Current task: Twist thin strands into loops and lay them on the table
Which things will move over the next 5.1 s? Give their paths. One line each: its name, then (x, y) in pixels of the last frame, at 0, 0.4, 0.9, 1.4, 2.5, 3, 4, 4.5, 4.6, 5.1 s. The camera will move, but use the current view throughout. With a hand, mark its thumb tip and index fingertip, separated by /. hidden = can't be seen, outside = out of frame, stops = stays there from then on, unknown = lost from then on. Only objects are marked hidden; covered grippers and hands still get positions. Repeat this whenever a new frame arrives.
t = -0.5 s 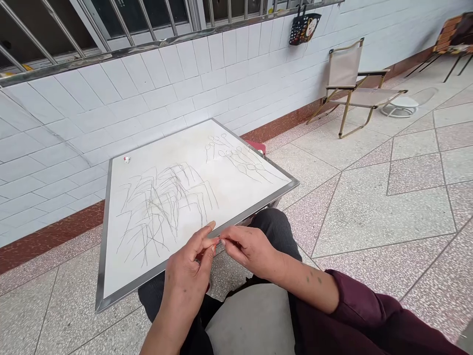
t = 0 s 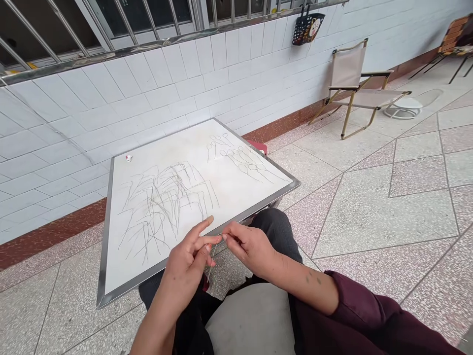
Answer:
right hand: (227, 238)/(226, 244) (226, 240)/(225, 242) (222, 244)/(219, 239) (217, 251)/(214, 243) (220, 245)/(213, 245) (220, 245)/(217, 249) (216, 248)/(215, 250) (220, 248)/(214, 250) (220, 247)/(215, 249) (216, 248)/(213, 248)

